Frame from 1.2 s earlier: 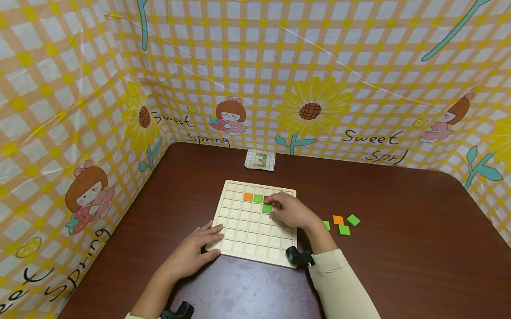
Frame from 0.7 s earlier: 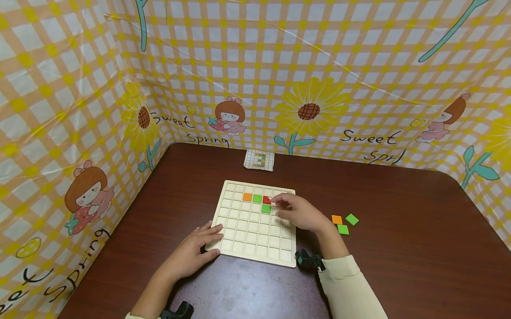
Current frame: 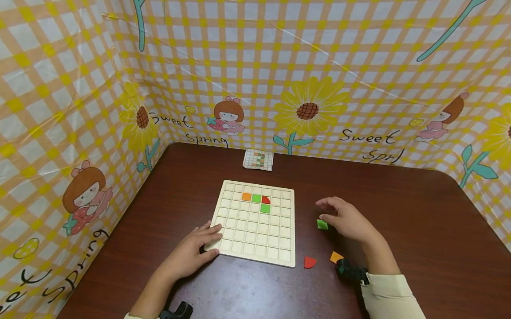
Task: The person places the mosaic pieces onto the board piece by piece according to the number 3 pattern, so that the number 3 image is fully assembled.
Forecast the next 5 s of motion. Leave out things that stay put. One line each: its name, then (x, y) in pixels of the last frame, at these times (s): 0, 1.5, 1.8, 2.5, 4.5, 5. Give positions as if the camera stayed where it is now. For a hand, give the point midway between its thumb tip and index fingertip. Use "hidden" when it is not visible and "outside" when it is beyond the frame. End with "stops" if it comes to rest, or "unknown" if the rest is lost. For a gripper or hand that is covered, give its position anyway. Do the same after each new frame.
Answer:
orange square tile: hidden (334, 218) (334, 217) (322, 212) (264, 217) (264, 218)
right hand: (331, 209) (342, 217) (344, 217) (331, 210) (275, 216) (275, 217)

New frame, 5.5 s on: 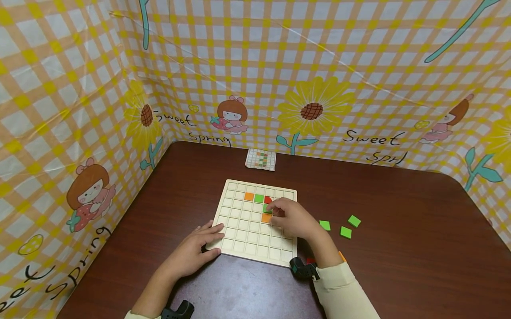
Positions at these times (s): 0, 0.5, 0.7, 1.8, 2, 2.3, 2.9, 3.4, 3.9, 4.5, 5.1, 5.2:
green square tile: (325, 226) hidden hidden (324, 226) (325, 225) (326, 224) (310, 218) (288, 215) (268, 215) (256, 216) stops
right hand: (282, 215) (307, 214) (323, 215) (336, 223) (337, 223) (336, 222) (322, 217) (301, 215) (281, 215) (269, 215) (273, 213) (277, 211)

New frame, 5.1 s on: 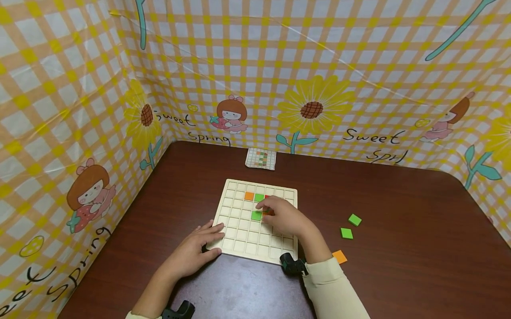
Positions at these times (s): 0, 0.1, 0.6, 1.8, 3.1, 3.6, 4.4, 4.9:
green square tile: (354, 220) (354, 220) (354, 220) (355, 219) (335, 216) (310, 211) (279, 216) (271, 222)
right hand: (273, 213) (277, 211) (307, 206) (365, 217) (345, 214) (321, 209) (292, 214) (283, 222)

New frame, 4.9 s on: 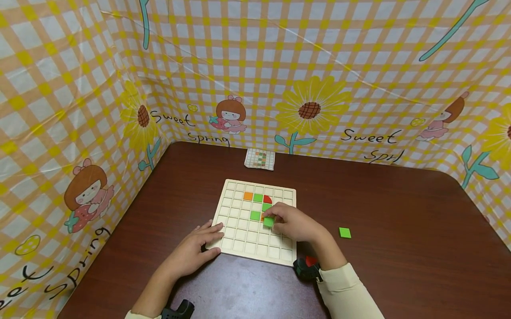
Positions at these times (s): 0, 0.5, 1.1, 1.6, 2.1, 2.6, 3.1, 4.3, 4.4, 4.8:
right hand: (281, 221) (280, 225) (279, 225) (292, 220) (329, 219) (353, 226) (354, 229) (354, 228) (354, 228) (348, 225)

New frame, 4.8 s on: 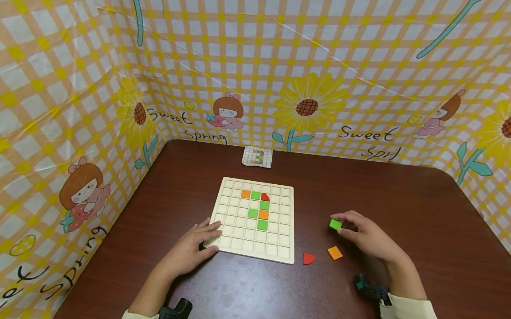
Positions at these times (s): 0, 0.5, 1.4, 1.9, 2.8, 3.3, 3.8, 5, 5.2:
green square tile: (335, 225) (304, 223) (258, 227) (250, 232) stops
red quarter-circle tile: (308, 259) (308, 259) (308, 259) (308, 259) (308, 259) (308, 259) (308, 259) (305, 251) (298, 247)
right hand: (345, 222) (315, 222) (270, 226) (264, 229) (268, 231) (297, 237) (316, 251) (314, 249) (308, 246)

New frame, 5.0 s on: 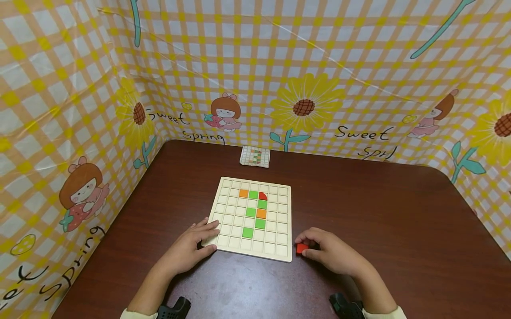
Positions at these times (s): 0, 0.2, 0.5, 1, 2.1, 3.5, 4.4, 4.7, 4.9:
red quarter-circle tile: (302, 249) (295, 245) (286, 239) (270, 234) (259, 234) stops
right hand: (311, 246) (305, 244) (296, 237) (280, 231) (271, 231) (341, 240) (345, 251) stops

